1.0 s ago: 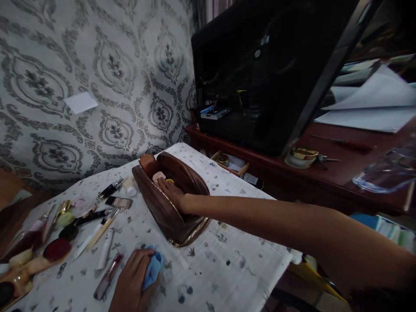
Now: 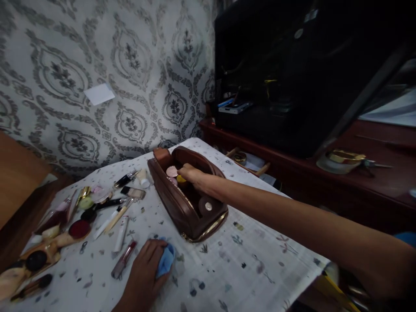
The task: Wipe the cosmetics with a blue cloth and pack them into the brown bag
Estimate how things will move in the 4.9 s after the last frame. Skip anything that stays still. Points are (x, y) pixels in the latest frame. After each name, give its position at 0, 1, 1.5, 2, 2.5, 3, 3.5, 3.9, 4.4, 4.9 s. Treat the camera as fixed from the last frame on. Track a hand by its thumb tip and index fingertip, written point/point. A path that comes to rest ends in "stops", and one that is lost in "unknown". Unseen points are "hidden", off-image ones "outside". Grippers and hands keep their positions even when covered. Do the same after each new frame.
blue cloth: (166, 260) (164, 262) (138, 257) (137, 255) (138, 251) (137, 239) (138, 241) (138, 240) (139, 238) (135, 239)
left hand: (168, 261)/(170, 254) (170, 270)/(164, 258) (141, 259)/(140, 243) (141, 254)/(140, 238) (143, 248)/(142, 237) (144, 234)/(143, 229) (144, 235)/(144, 229) (142, 235)/(143, 230) (144, 236)/(145, 228) (140, 237)/(140, 228)
right hand: (176, 173)/(177, 174) (115, 233)/(125, 237) (117, 226)/(125, 232) (127, 222)/(126, 231) (129, 222)/(128, 230) (129, 220)/(133, 228) (130, 220)/(131, 228) (128, 219)/(131, 227) stops

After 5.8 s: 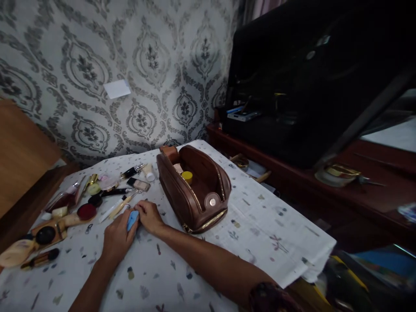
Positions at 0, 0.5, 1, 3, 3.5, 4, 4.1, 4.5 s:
blue cloth: (133, 220) (133, 220) (133, 218) (48, 199) (108, 218) (129, 234) (133, 233) (131, 231)
dark red bottle with white cap: (62, 204) (62, 204) (62, 204) (59, 195) (116, 194) (137, 207) (143, 207) (138, 214)
left hand: (137, 219)/(136, 214) (137, 218)/(136, 212) (136, 217)/(136, 213) (57, 195)/(48, 201) (110, 193)/(107, 205) (128, 212)/(132, 212) (134, 218)/(135, 215) (128, 214)/(132, 214)
right hand: (135, 207)/(132, 214) (136, 206)/(134, 215) (136, 206)/(135, 213) (135, 209)/(133, 214) (129, 207)/(127, 203) (135, 214)/(136, 210) (141, 213)/(143, 211) (142, 217)/(141, 212)

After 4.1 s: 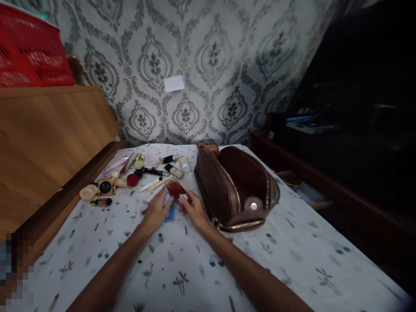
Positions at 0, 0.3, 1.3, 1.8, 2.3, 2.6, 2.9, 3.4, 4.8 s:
dark red bottle with white cap: (176, 191) (176, 195) (176, 196) (179, 203) (183, 204) (182, 206) (179, 209) (180, 210) (184, 202)
left hand: (172, 196)/(172, 194) (169, 190)/(171, 192) (162, 182)/(162, 187) (173, 190)/(171, 193) (180, 194)/(180, 187) (177, 190)/(176, 191) (170, 186)/(170, 192) (169, 186)/(171, 192) (183, 198)/(181, 189)
right hand: (178, 194)/(177, 194) (178, 198)/(176, 194) (180, 196)/(178, 191) (183, 192)/(179, 190) (182, 194)/(179, 184) (179, 197)/(177, 183) (174, 203)/(173, 186) (171, 203)/(174, 185) (184, 191)/(183, 181)

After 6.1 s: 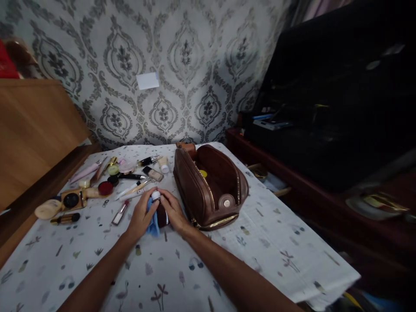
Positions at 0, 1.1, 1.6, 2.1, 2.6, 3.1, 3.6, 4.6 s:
blue cloth: (153, 218) (156, 211) (154, 216) (140, 213) (139, 206) (142, 212) (146, 209) (135, 216)
dark red bottle with white cap: (161, 213) (164, 205) (164, 203) (152, 205) (152, 206) (153, 207) (154, 211) (151, 211)
left hand: (157, 200)/(157, 189) (163, 204)/(153, 188) (165, 206)/(163, 195) (144, 192)/(146, 195) (136, 188)/(138, 184) (147, 202)/(152, 199) (149, 198)/(148, 195) (131, 216)/(141, 208)
right hand: (160, 195)/(154, 189) (164, 192)/(161, 190) (167, 189)/(166, 183) (163, 193)/(163, 193) (161, 195)/(159, 191) (161, 196)/(160, 191) (157, 200)/(153, 192) (159, 198)/(157, 192)

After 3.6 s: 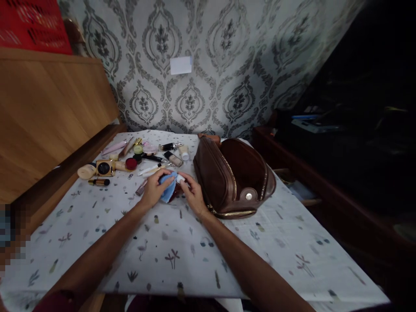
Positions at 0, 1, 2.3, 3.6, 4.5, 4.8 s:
blue cloth: (168, 186) (159, 191) (158, 207) (155, 195) (154, 207) (159, 216)
dark red bottle with white cap: (176, 190) (172, 190) (171, 190) (168, 198) (166, 209) (167, 216)
left hand: (173, 177)/(171, 175) (156, 189)/(164, 185) (151, 207)/(163, 205) (151, 191)/(160, 182) (149, 202)/(161, 193) (155, 212)/(169, 205)
right hand: (180, 180)/(176, 174) (181, 180)/(179, 174) (181, 180)/(179, 177) (171, 188)/(172, 182) (169, 200)/(169, 194) (174, 206)/(169, 198)

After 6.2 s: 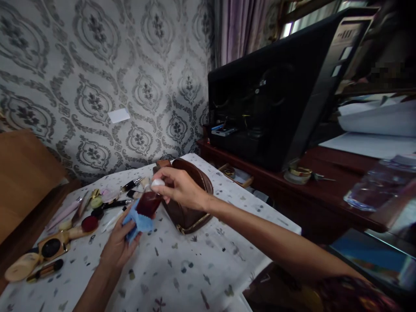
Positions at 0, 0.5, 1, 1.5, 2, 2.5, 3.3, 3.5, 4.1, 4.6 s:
blue cloth: (138, 222) (158, 188) (167, 195) stops
dark red bottle with white cap: (149, 203) (168, 166) (176, 168) (176, 165) (176, 167) (175, 167) (174, 167) (176, 167) stops
left hand: (137, 218)/(134, 206) (161, 183)/(158, 177) (167, 190)/(169, 183) stops
right hand: (151, 188)/(153, 185) (173, 156)/(171, 153) (179, 162)/(177, 159) (176, 164)/(175, 162) (175, 164)/(175, 164) (176, 166)/(175, 167) (176, 167)/(174, 157) (176, 169)/(177, 160) (180, 169)/(177, 160) (181, 169)/(180, 161)

